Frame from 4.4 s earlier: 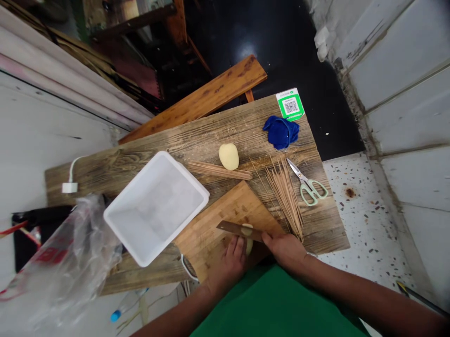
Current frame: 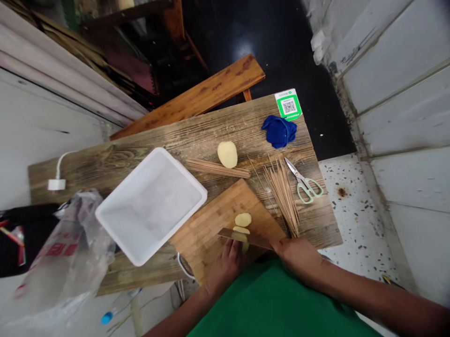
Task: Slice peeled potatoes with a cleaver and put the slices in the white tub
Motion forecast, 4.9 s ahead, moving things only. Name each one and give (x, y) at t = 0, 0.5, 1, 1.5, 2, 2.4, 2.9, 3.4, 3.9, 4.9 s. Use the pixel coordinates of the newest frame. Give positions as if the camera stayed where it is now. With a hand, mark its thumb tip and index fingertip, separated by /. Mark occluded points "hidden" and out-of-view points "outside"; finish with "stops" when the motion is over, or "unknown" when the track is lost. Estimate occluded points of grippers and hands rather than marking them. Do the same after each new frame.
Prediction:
steel cleaver: (249, 240) (248, 242) (248, 244) (247, 241) (238, 238) (246, 245) (246, 243) (236, 234) (245, 247) (243, 241)

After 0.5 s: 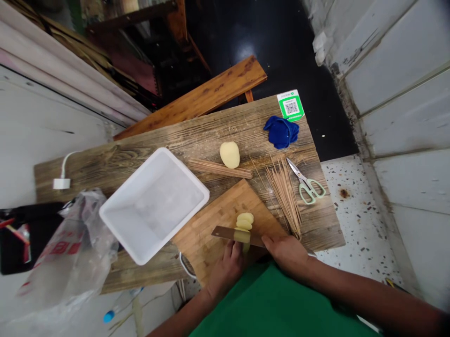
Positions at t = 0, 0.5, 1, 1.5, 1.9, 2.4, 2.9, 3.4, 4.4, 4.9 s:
peeled potato: (245, 245) (242, 234) (243, 241) (245, 247) (241, 235) (242, 244) (245, 245) (241, 237) (244, 246) (240, 238)
steel cleaver: (250, 241) (250, 244) (249, 240) (239, 237) (248, 245) (248, 242) (238, 234) (247, 247) (245, 240) (242, 244)

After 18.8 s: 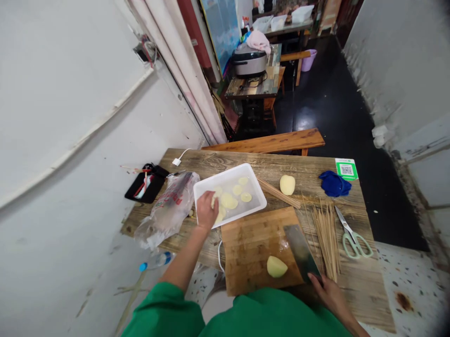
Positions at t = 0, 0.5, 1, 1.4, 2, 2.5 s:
peeled potato: (276, 267) (275, 269) (276, 263) (278, 260) (279, 257) (276, 255)
steel cleaver: (302, 254) (289, 265) (286, 286) (285, 282) (285, 279) (286, 277)
left hand: (218, 204)/(219, 197) (273, 281)/(268, 260) (265, 270)/(274, 260) (267, 265)/(270, 255) (268, 263)/(271, 257) (262, 272)/(268, 268)
right hand: (309, 274)/(310, 281) (313, 290)/(310, 289) (328, 313)/(313, 297) (326, 310)/(312, 294) (326, 304)/(315, 296) (323, 307)/(316, 301)

